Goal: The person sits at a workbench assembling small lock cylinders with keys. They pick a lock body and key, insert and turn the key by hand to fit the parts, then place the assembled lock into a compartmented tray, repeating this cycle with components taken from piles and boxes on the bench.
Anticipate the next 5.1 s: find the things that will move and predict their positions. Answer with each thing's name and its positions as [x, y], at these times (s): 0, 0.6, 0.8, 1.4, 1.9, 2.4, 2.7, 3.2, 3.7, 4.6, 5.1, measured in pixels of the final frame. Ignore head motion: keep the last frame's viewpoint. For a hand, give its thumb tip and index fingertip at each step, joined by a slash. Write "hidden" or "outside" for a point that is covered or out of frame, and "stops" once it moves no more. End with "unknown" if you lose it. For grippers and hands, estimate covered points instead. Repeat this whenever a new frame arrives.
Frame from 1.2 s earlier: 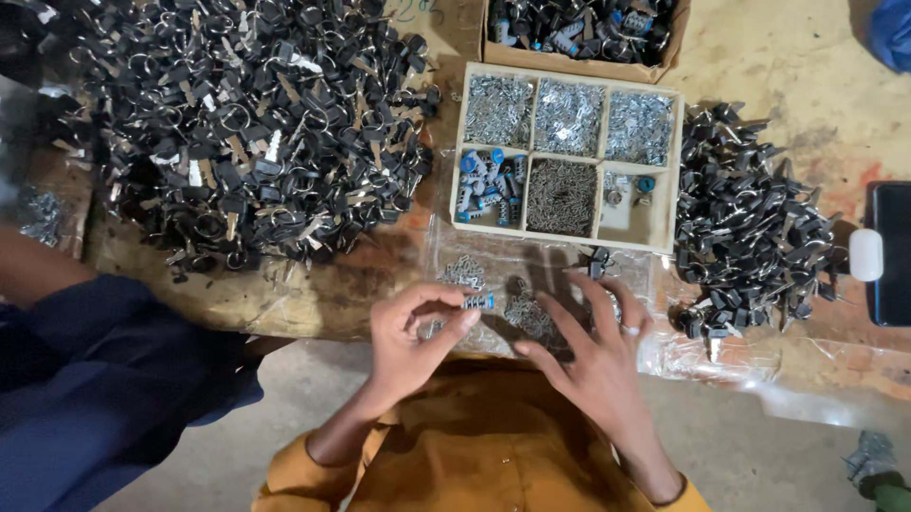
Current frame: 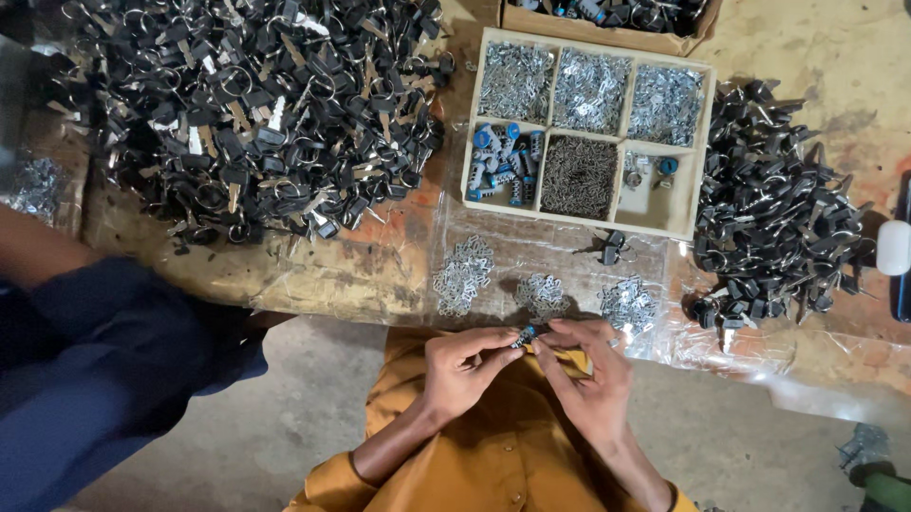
small lock cylinder with blue cap: [524, 337] [521, 337] [514, 336] [515, 333] [519, 332] [494, 331] [468, 324] [498, 328] [505, 330] [515, 331] [527, 348]
left hand: [515, 352]/[512, 334] [510, 353]/[507, 333] [507, 350]/[503, 331] [507, 347]/[504, 329] [511, 347]/[506, 330] [488, 347]/[482, 332] [463, 341]/[456, 326] [492, 344]/[486, 328] [493, 346]/[492, 328] [505, 349]/[502, 329] [515, 361]/[515, 349]
right hand: [542, 348]/[554, 323] [577, 337]/[595, 312] [572, 343]/[597, 310] [576, 373]/[567, 356] [537, 344]/[549, 332] [515, 335]/[521, 309] [492, 333]/[507, 295] [526, 348]/[526, 339] [518, 345]/[528, 328] [539, 343]/[546, 330] [539, 358]/[553, 348]

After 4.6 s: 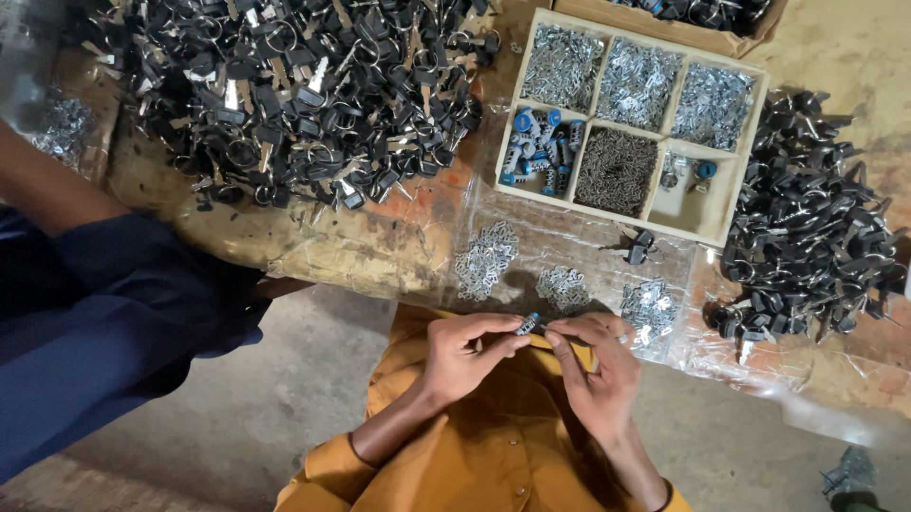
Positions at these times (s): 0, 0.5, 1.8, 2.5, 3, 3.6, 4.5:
small lock cylinder with blue cap: [528, 324] [540, 342] [532, 328] [516, 326] [515, 323] [514, 319] [537, 350]
left hand: [517, 341]/[515, 322] [526, 354]/[527, 343] [521, 343]/[519, 323] [504, 343]/[505, 324] [503, 339]/[501, 321] [507, 336]/[503, 319] [520, 357]/[527, 347]
right hand: [552, 339]/[561, 327] [550, 354]/[566, 345] [549, 344]/[555, 334] [544, 349]/[556, 323] [535, 349]/[548, 316] [537, 351]/[540, 340] [530, 371]/[546, 339]

